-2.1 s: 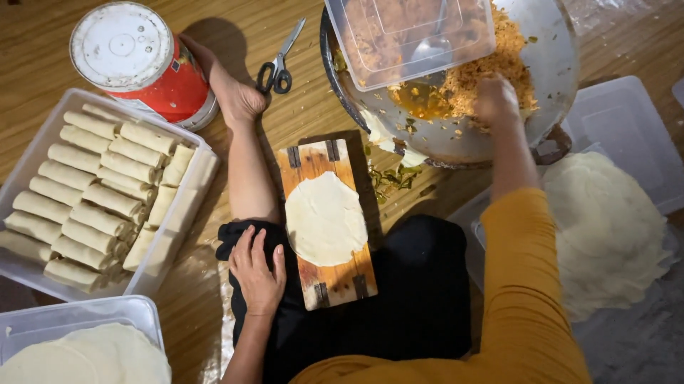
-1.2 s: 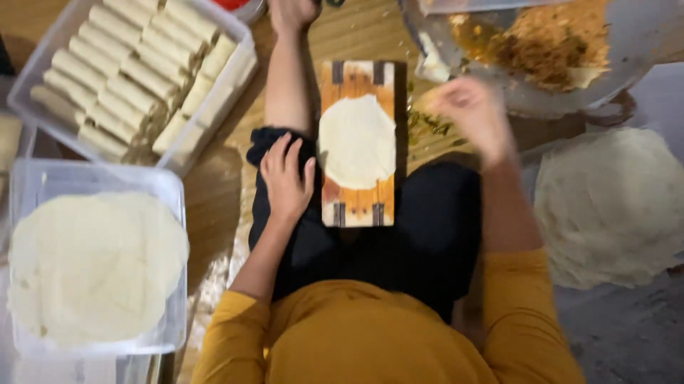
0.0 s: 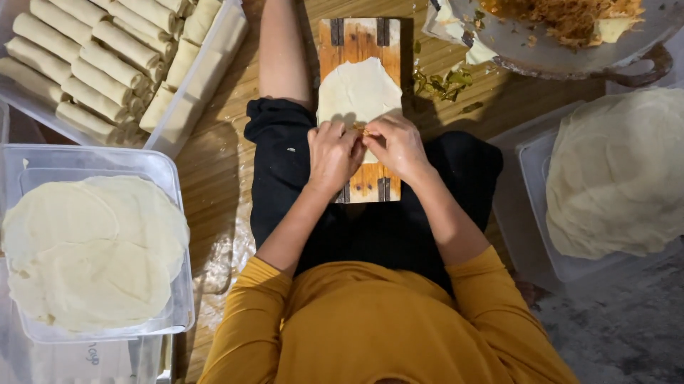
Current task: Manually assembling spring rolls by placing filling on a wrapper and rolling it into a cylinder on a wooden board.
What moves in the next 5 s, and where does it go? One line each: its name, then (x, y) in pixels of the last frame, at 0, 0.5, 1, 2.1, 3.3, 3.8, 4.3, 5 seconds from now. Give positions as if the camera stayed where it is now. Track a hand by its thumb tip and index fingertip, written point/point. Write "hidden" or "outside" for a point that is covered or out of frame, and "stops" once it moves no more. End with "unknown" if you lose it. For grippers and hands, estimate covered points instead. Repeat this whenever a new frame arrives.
left hand: (362, 141)/(356, 141) (365, 139)/(363, 140) (361, 141)/(363, 137) (365, 136)/(360, 132) (359, 143)/(354, 142) (348, 150)/(347, 137) (354, 154)/(348, 138) (376, 134)/(367, 99)
right hand: (365, 141)/(366, 133) (372, 137)/(374, 136) (375, 145)/(373, 139) (384, 138)/(384, 133) (373, 140)/(364, 129) (356, 143)/(354, 131) (370, 147)/(369, 132) outside

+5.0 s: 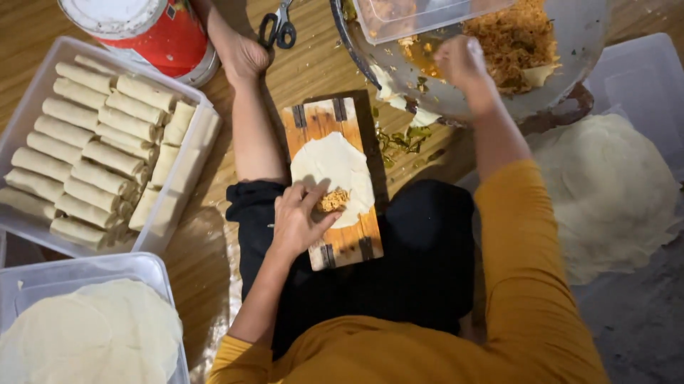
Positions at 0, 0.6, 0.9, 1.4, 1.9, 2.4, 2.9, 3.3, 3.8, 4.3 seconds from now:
small piece of shredded chicken: hidden hidden hidden (424, 52) (326, 193) (329, 210) (330, 208) (331, 213) (323, 211) (324, 212)
left hand: (337, 214)/(324, 184) (325, 199)/(312, 189) (324, 201)/(312, 190) (320, 206)/(308, 197) (330, 207)/(327, 201) (328, 217)/(331, 215) (324, 217)/(328, 216) (325, 219)/(330, 219) (319, 222)/(323, 213) (324, 219)/(325, 215)
right hand: (447, 61)/(435, 62) (422, 56)/(414, 52) (412, 59)/(408, 57) (440, 51)/(433, 66) (329, 200)/(327, 189) (369, 170)/(366, 170) (337, 204)/(334, 208) (350, 191)/(344, 192) (489, 131)/(508, 95) (326, 222)/(321, 215)

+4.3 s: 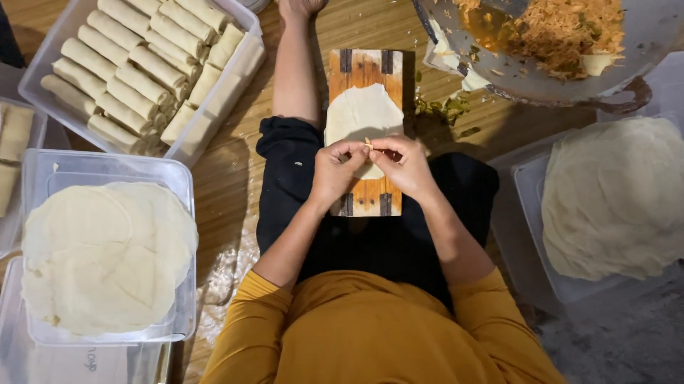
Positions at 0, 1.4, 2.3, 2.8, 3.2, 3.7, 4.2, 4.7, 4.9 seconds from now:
small piece of shredded chicken: (369, 144) (354, 150) hidden hidden hidden hidden hidden hidden hidden
left hand: (368, 151)/(369, 147) (348, 155)/(343, 153) (358, 168)/(357, 144) (364, 185)/(365, 184) (368, 175)/(361, 169) (352, 160)/(352, 158) (352, 143)/(348, 146) (375, 180)/(371, 147) (378, 185)/(372, 148)
right hand: (369, 154)/(367, 146) (358, 154)/(358, 155) (364, 166)/(364, 144) (385, 161)/(383, 154) (373, 181)/(376, 171) (378, 158)/(372, 156) (373, 149)/(375, 141) (377, 148)/(374, 143) (380, 139)/(368, 133)

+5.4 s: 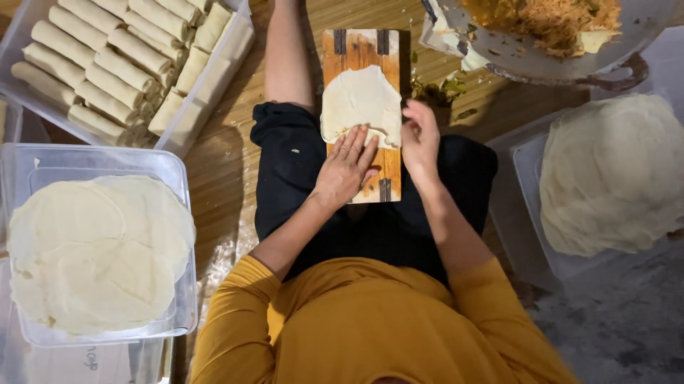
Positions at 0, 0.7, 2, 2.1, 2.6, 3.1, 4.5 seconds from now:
left hand: (379, 171)/(376, 135) (380, 157)/(376, 131) (377, 160)/(368, 125) (361, 150)/(340, 119) (328, 137)/(321, 139) (351, 129)/(346, 123) (363, 132)/(353, 112)
right hand: (405, 129)/(407, 104) (381, 188)/(399, 161) (397, 121)/(400, 115) (389, 117)/(390, 113) (336, 139)/(338, 138) (338, 103)/(342, 90) (346, 68)/(348, 64)

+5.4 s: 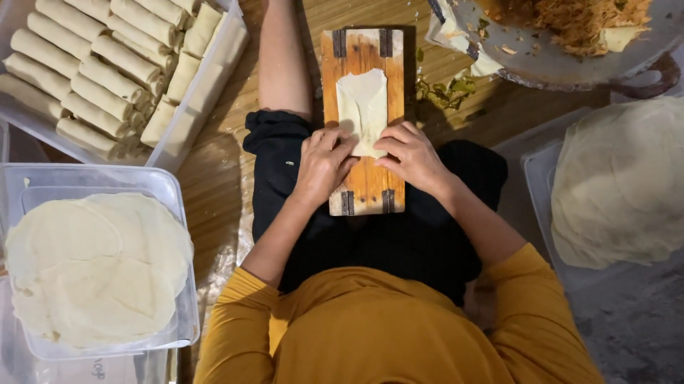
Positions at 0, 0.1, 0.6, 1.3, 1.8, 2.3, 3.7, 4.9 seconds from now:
pale spring roll wrapper: (362, 113) (360, 113) (360, 109) (361, 108) (366, 106) (366, 96) (364, 98) (354, 129)
left hand: (358, 162)/(356, 143) (357, 161)/(356, 142) (352, 146)/(349, 143) (351, 147)/(348, 131) (352, 104)/(352, 89) (355, 107)/(350, 95) (351, 91)/(347, 96) (347, 132)/(314, 89)
right hand: (374, 160)/(375, 148) (372, 159)/(375, 147) (373, 146)/(373, 142) (373, 151)/(373, 127) (382, 109)/(384, 105) (383, 107)/(388, 95) (378, 96)/(372, 92) (356, 152)/(361, 126)

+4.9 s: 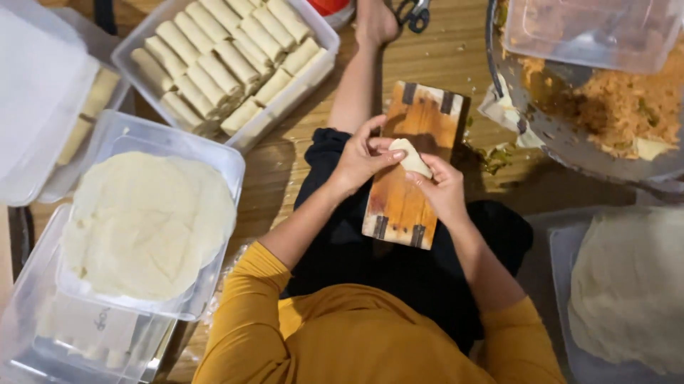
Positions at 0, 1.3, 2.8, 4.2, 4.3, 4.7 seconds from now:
pale spring roll wrapper: (409, 158) outside hidden hidden hidden hidden
pale spring roll wrapper: (635, 288) (635, 288) (635, 288) (661, 257) (660, 257) (655, 248)
left hand: (404, 158)/(385, 118) outside (399, 124)/(394, 111) (406, 151)/(411, 135) stops
right hand: (405, 179)/(415, 157) (371, 175)/(372, 158) (507, 198)/(503, 200) (654, 238)/(652, 239) (652, 236)/(652, 239) outside

